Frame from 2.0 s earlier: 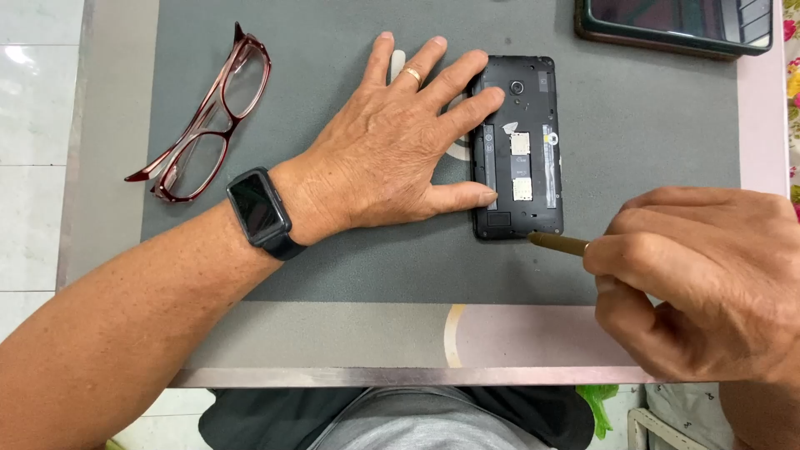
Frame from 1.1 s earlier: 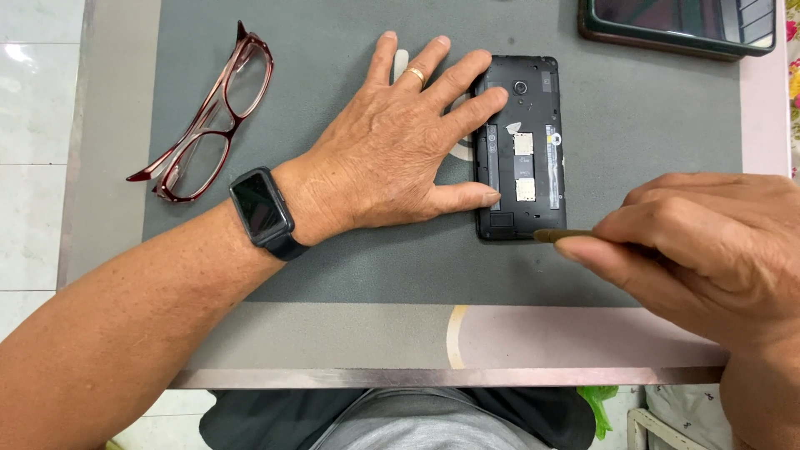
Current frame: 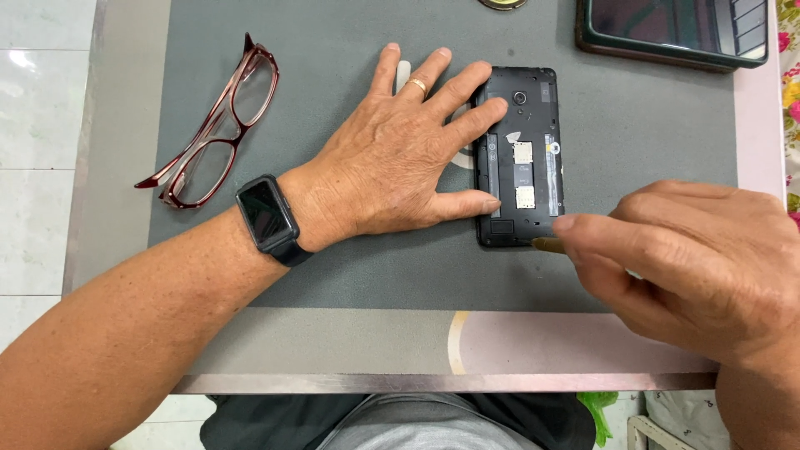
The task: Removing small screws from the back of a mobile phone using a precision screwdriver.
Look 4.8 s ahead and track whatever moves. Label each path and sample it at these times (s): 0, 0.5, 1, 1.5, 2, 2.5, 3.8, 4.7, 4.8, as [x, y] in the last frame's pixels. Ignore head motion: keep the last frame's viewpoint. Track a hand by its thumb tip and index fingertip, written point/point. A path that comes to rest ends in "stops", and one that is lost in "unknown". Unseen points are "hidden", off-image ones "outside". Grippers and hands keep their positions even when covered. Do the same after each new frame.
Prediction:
gold precision screwdriver: [559, 246] [553, 249] [556, 246] [563, 247] [562, 247] [551, 248] [554, 249] [551, 249] [576, 250]
right hand: [587, 216]/[563, 218] [583, 233]/[555, 229] [569, 231]/[565, 218] [578, 239]/[576, 207] [571, 234]/[596, 244] [561, 238]/[580, 239] [591, 217]/[585, 239] [549, 254]/[563, 227] [545, 246]/[575, 227]

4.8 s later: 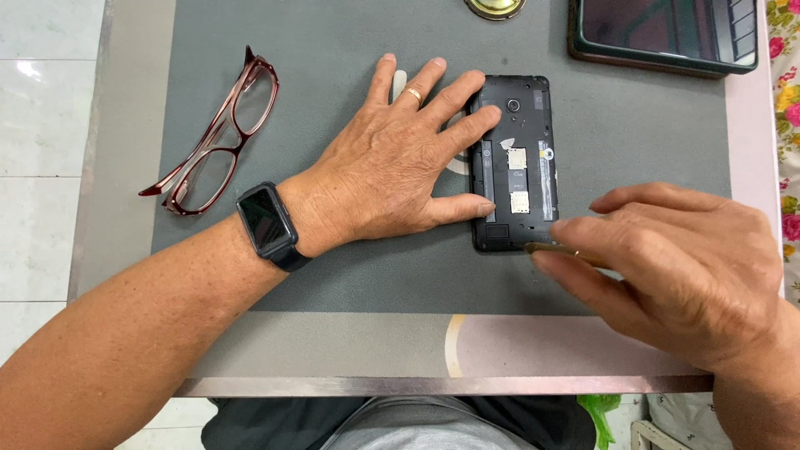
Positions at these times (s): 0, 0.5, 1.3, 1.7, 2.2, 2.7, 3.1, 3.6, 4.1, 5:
gold precision screwdriver: [569, 252] [547, 251] [537, 251] [532, 250] [542, 251] [573, 249] [537, 250] [555, 255] [566, 244] [533, 256]
right hand: [539, 248]/[567, 230] [568, 236]/[555, 229] [558, 268]/[535, 255] [569, 259]/[546, 240] [564, 249]/[546, 229] [556, 254]/[563, 215] [547, 253]/[547, 227] [551, 277]/[547, 244] [566, 243]/[566, 223] [550, 265]/[545, 242]

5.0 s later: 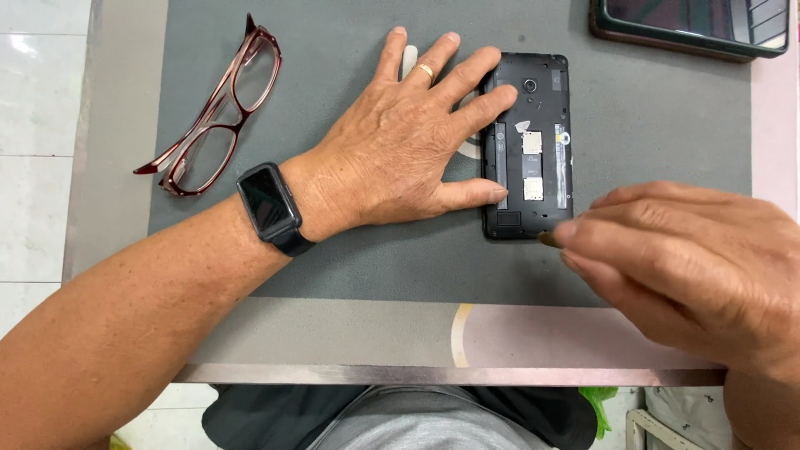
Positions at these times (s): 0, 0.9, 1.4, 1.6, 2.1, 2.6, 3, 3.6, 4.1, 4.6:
gold precision screwdriver: [552, 240] [556, 239] [544, 238] [595, 238] [546, 237] [547, 239] [557, 241] [557, 241] [544, 239] [547, 238]
right hand: [569, 250]/[566, 226] [578, 238]/[565, 218] [590, 248]/[559, 240] [575, 240]/[592, 197] [596, 245]/[556, 233] [590, 262]/[559, 244] [566, 250]/[571, 221] [565, 258]/[564, 222] [594, 255]/[552, 249] [584, 256]/[562, 237]

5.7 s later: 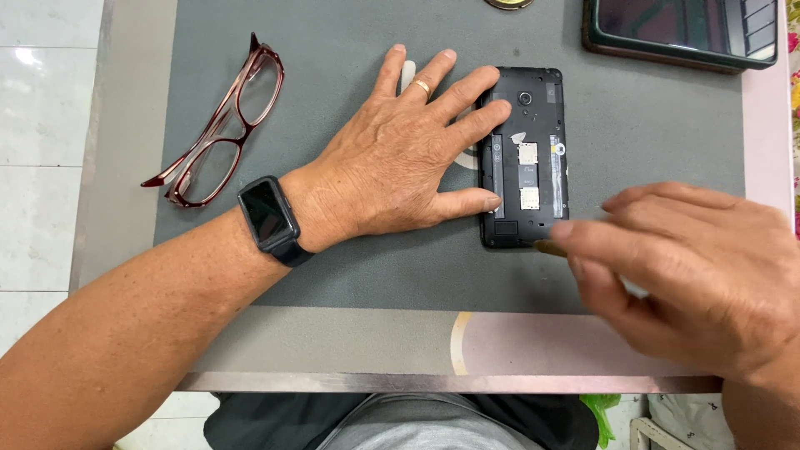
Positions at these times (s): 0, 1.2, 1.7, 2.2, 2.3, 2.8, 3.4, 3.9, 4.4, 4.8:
right hand: [587, 237]/[560, 222] [565, 259]/[559, 245] [569, 251]/[573, 226] [593, 245]/[576, 248] [584, 245]/[564, 232] [588, 257]/[554, 243] [569, 255]/[557, 236] [561, 248]/[573, 219] [577, 242]/[555, 225] [581, 266]/[551, 249]

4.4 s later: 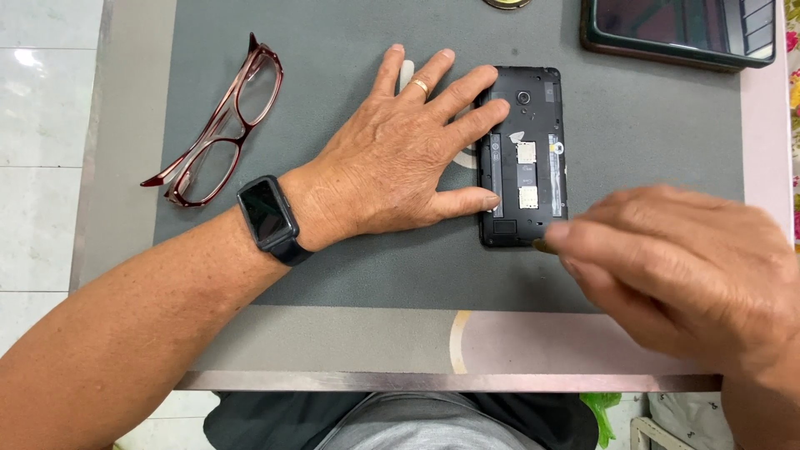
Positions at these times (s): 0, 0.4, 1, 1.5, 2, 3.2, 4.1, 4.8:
gold precision screwdriver: [548, 246] [538, 246] [583, 245] [565, 246] [555, 247] [538, 245] [590, 247] [574, 246]
right hand: [576, 240]/[554, 224] [580, 265]/[550, 248] [569, 244]/[577, 204] [589, 244]/[571, 208] [582, 235]/[556, 217] [595, 238]/[552, 234] [623, 227]/[601, 209] [599, 232]/[580, 211]

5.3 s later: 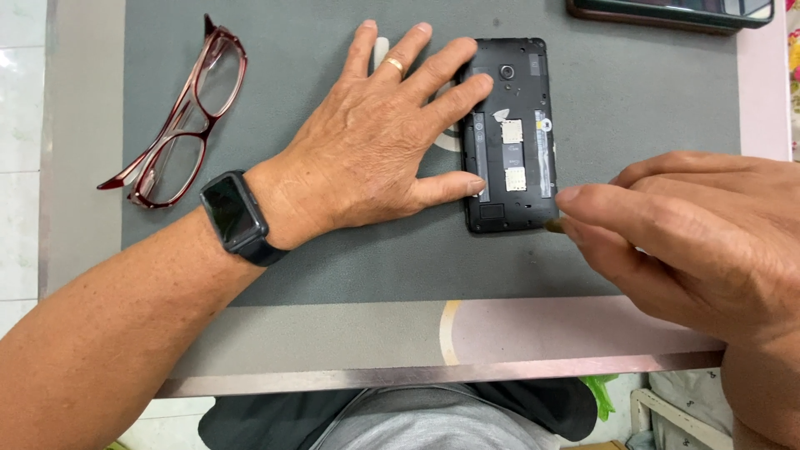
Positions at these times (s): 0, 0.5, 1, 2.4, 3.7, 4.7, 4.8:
left hand: [479, 188]/[485, 81] [471, 196]/[498, 124] [466, 198]/[497, 127] [469, 201]/[497, 127] [460, 228]/[498, 131] [462, 209]/[496, 130] [462, 208]/[496, 130]
right hand: [582, 207]/[570, 189] [556, 210]/[548, 196] [597, 218]/[535, 221] [581, 198]/[570, 199] [604, 206]/[560, 197] [587, 207]/[571, 212] [567, 212]/[571, 210]

